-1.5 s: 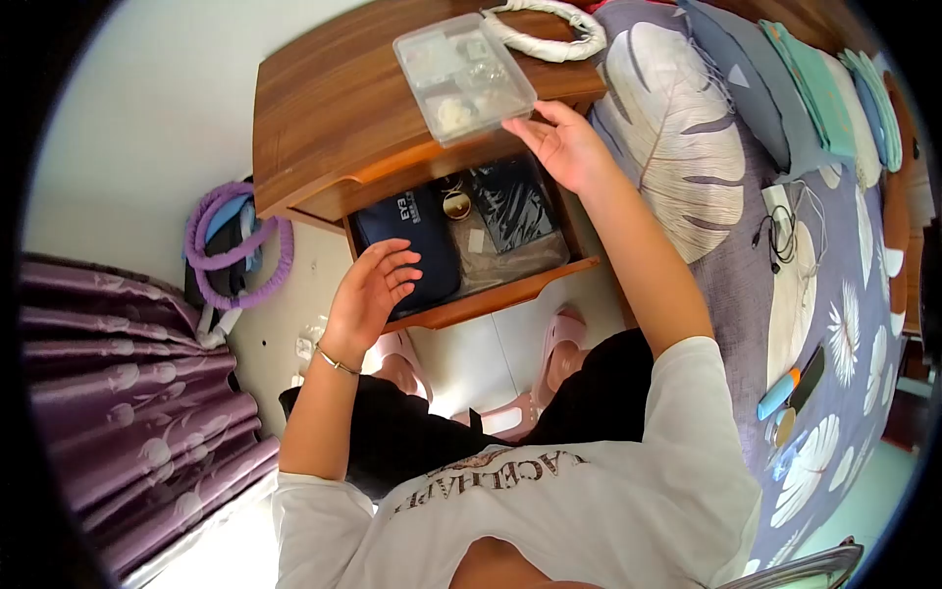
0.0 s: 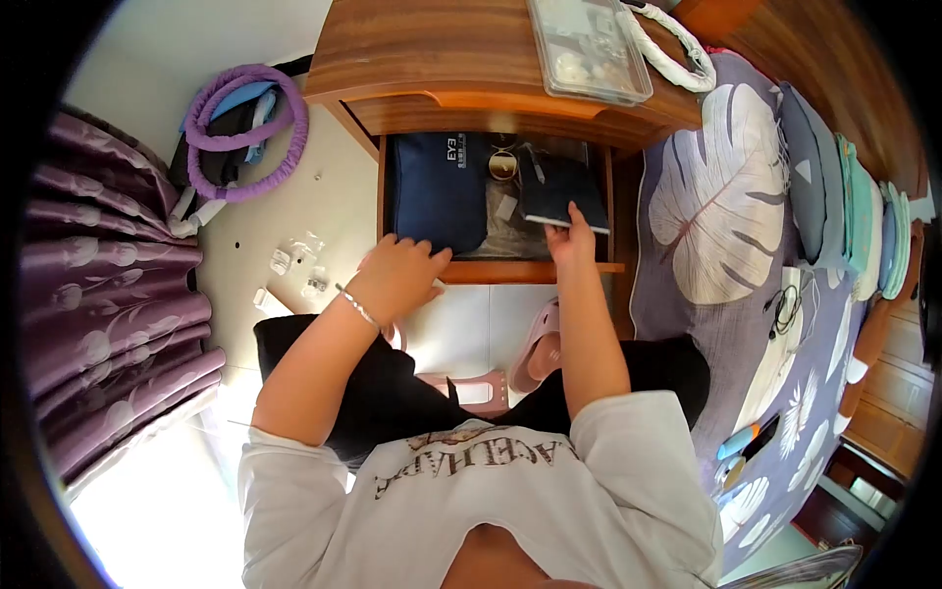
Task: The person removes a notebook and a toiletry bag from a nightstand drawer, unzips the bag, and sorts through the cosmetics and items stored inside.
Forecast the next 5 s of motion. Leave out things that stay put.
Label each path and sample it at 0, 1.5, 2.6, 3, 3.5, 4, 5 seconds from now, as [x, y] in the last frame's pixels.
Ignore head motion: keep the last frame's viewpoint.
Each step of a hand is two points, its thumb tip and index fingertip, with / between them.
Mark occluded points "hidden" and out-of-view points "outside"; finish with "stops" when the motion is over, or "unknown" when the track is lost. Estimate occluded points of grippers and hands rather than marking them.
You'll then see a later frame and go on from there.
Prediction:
plastic-wrapped blue notebook: [561, 188] [504, 266] [652, 350] [594, 382] [547, 381] [560, 281] [517, 185]
left hand: [434, 292]/[443, 253] [367, 133]/[408, 125] [568, 198]/[574, 205] [579, 205]/[591, 219] [488, 216]/[514, 238] [479, 296]/[489, 224] [439, 205]/[445, 175]
right hand: [575, 200]/[571, 200] [540, 336]/[541, 295] [632, 429]/[634, 394] [595, 465]/[625, 393] [624, 366]/[612, 342] [730, 269]/[684, 254] [560, 297]/[565, 268]

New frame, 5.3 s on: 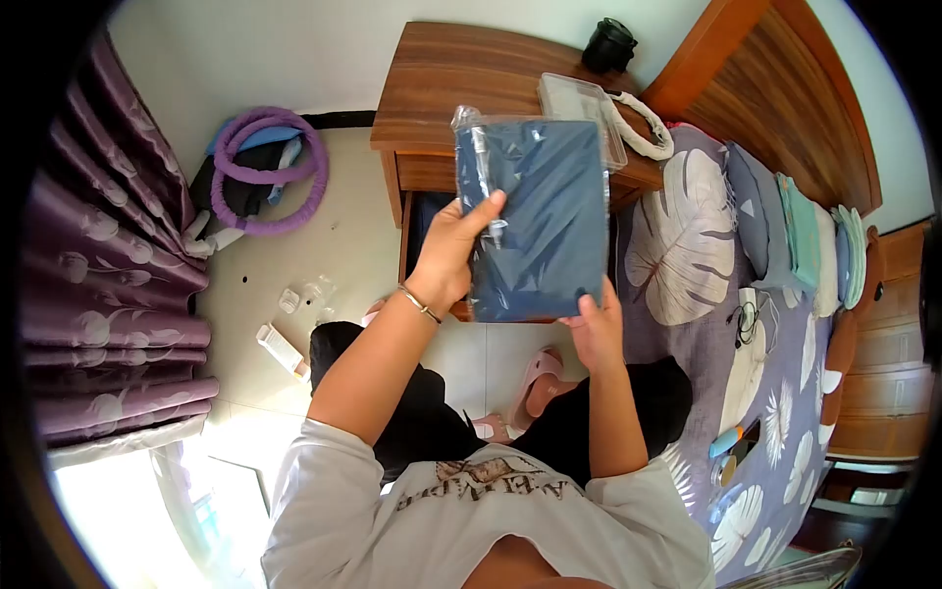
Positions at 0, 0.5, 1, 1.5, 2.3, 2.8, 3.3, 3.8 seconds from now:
plastic-wrapped blue notebook: [533, 218] [492, 201] [481, 114] stops
navy toiletry bag: [428, 221] [428, 221] [428, 221] [428, 221] [428, 221] [428, 221] [428, 221] [419, 174]
small gold-lidded jar: hidden hidden [505, 224] [505, 224] [526, 218] [534, 222] [557, 238] [558, 248]
gold-lidded jar: hidden hidden [505, 204] [505, 204] hidden hidden [540, 222] [541, 230]
left hand: [504, 197]/[505, 197] [429, 162]/[466, 161] [404, 173]/[406, 170] [457, 243]/[452, 220] [435, 297]/[439, 263] [431, 304]/[434, 270] [429, 306]/[432, 272] [437, 309]/[438, 275]
right hand: [576, 287]/[574, 270] [551, 254]/[546, 236] [522, 147]/[513, 142] [518, 249]/[527, 230] [520, 233]/[534, 214] [519, 235]/[501, 208] [548, 252]/[534, 225] [467, 245]/[490, 249]

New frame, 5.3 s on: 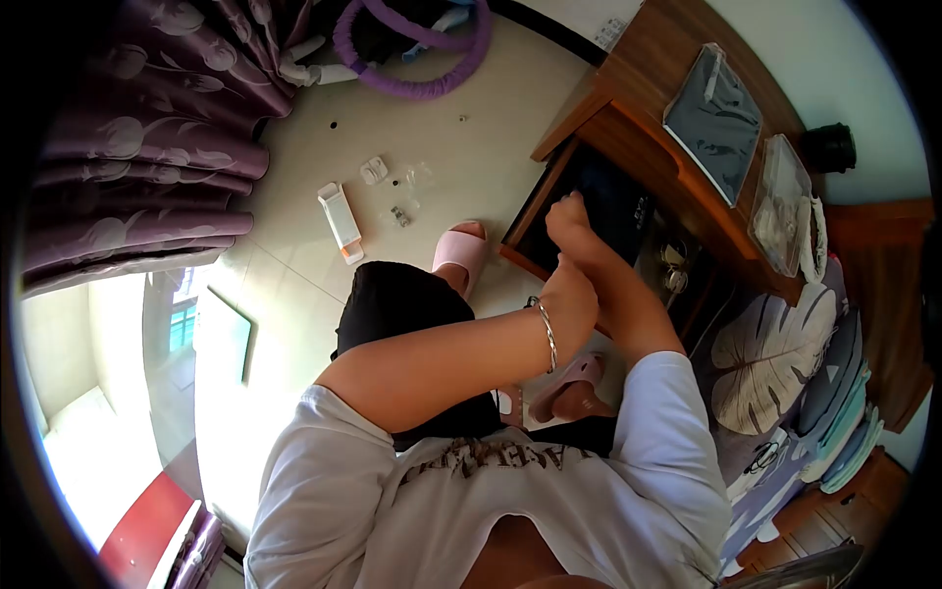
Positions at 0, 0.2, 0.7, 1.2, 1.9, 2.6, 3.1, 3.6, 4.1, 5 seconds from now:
navy toiletry bag: [606, 206] [612, 209] [610, 232] [640, 263] [704, 405] [651, 288] [626, 269] [630, 276] [628, 264] [688, 313]
left hand: [566, 314]/[568, 306] [561, 312]/[564, 301] [573, 334]/[575, 319] [543, 323]/[545, 304] [553, 345]/[576, 309] [597, 271]/[578, 230] [579, 277]/[577, 224] [599, 258]/[572, 220] [611, 243]/[585, 229] [608, 192]/[595, 209]
right hand: [555, 226]/[563, 226] [569, 238]/[575, 234] [600, 260]/[609, 259] [667, 294]/[671, 297] [724, 390]/[731, 404] [680, 280]/[680, 288] [633, 274]/[643, 254] [672, 305]/[666, 294] [660, 284]/[649, 301] [752, 333]/[735, 356]

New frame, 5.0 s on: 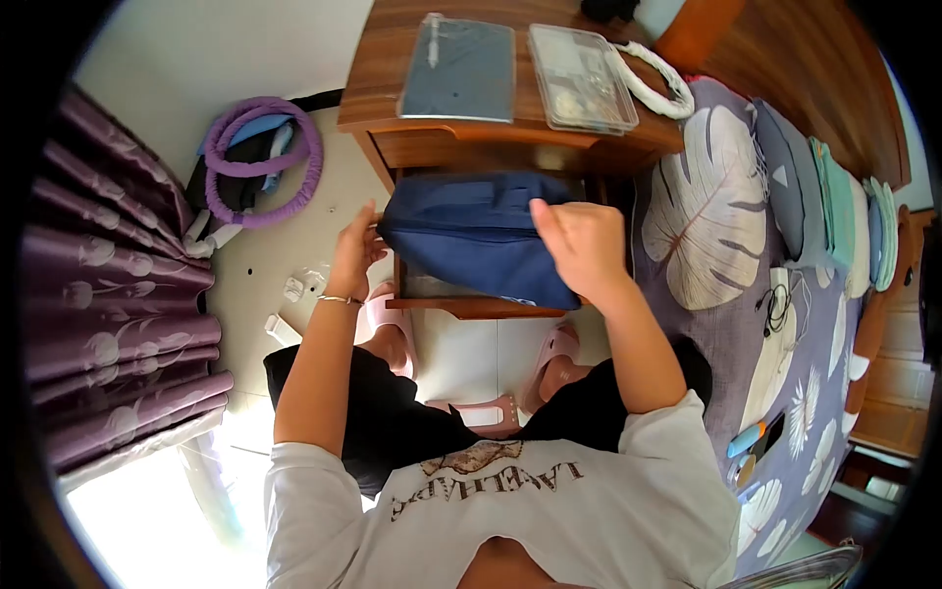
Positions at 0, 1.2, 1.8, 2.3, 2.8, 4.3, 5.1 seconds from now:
clear plastic storage box: [581, 80] [581, 80] [581, 78] [578, 241] [461, 219] [510, 217] [482, 211]
navy toiletry bag: [478, 239] [184, 201] [164, 214] [177, 204] [183, 197] [198, 192] [190, 199]
left hand: [374, 202]/[390, 218] [153, 273]/[174, 237] [142, 292]/[156, 256] [149, 284]/[161, 248] [150, 275]/[166, 241] [156, 264]/[177, 230] [153, 271]/[172, 235]
right hand: [534, 206]/[559, 239] [499, 100]/[481, 118] [601, 108]/[599, 128] [614, 299]/[602, 287] [464, 246]/[466, 250] [513, 250]/[513, 253] [494, 119]/[481, 129]

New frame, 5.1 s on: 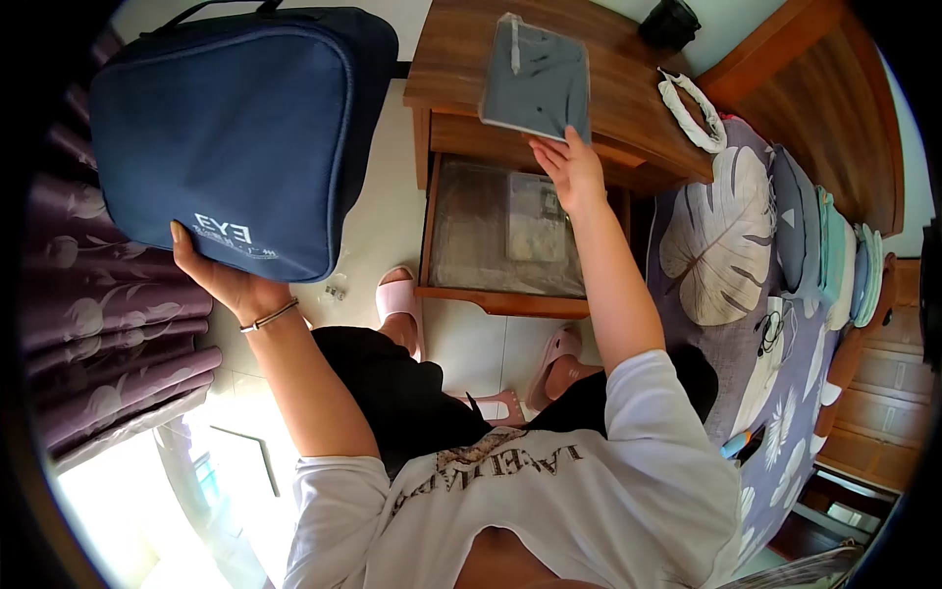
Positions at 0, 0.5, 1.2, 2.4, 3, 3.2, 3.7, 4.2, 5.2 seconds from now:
clear plastic storage box: [536, 216] [536, 216] [536, 216] [520, 205] [488, 197] [488, 196] [487, 196] [477, 197] [507, 197]
plastic-wrapped blue notebook: [536, 80] [493, 241] [471, 210] [467, 250] stops
navy toiletry bag: [235, 144] [256, 142] [284, 136] [302, 134] [305, 137] [310, 134] [314, 138] [318, 143] [322, 134]
left hand: [176, 229]/[201, 186] [192, 211]/[218, 173] [208, 198]/[231, 164] [220, 189]/[242, 158] [222, 190]/[243, 162] [228, 184]/[250, 158] unknown
right hand: [570, 126]/[551, 132] [551, 268]/[547, 250] [490, 252]/[501, 246] [527, 244]/[523, 249] [484, 243]/[515, 209] [486, 241]/[514, 208] [476, 240]/[510, 208] [469, 245]/[504, 209] [578, 242]/[603, 206]

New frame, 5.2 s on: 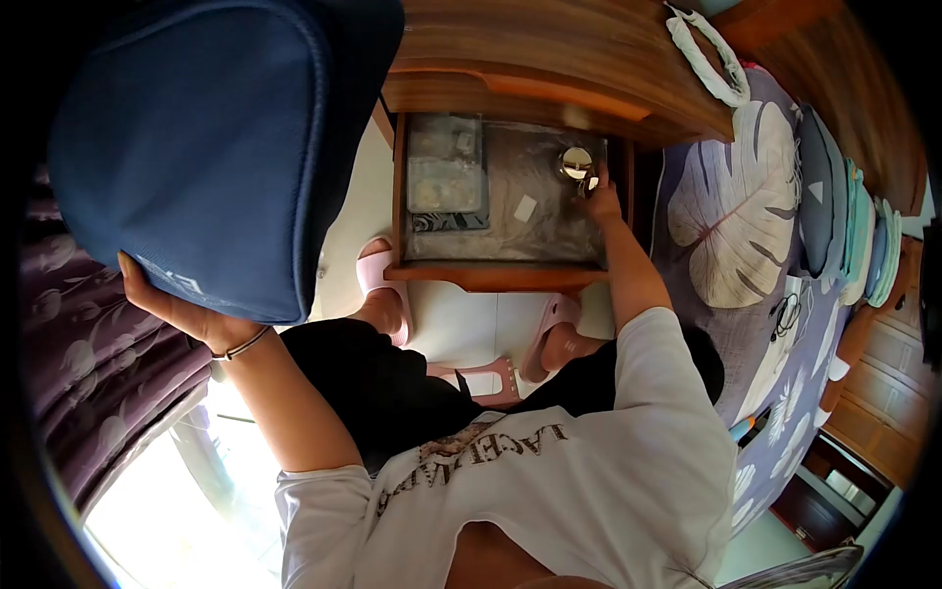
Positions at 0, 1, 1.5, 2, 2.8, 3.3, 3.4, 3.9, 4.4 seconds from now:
navy toiletry bag: [213, 155] [281, 157] [285, 173] [288, 171] [266, 152] [275, 123] [306, 113] [451, 14] outside
small gold-lidded jar: [592, 184] hidden hidden hidden [458, 246] [458, 246] [458, 246] [458, 246] hidden
gold-lidded jar: [575, 162] [493, 225] [427, 250] [429, 248] [422, 245] [422, 245] [422, 245] hidden hidden
left hand: [131, 258]/[156, 209] [152, 223]/[188, 173] [146, 239]/[179, 183] [151, 225]/[182, 178] [151, 231]/[186, 175] [169, 208]/[208, 158] [201, 183]/[244, 140] [426, 31]/[442, 33] [595, 180]/[555, 159]
right hand: [573, 201]/[601, 160] [513, 243]/[487, 214] [443, 255]/[413, 234] [455, 256]/[424, 226] [482, 233]/[482, 235] [493, 222]/[494, 213] [516, 204]/[512, 200] [616, 264]/[611, 251] [527, 280]/[520, 276]

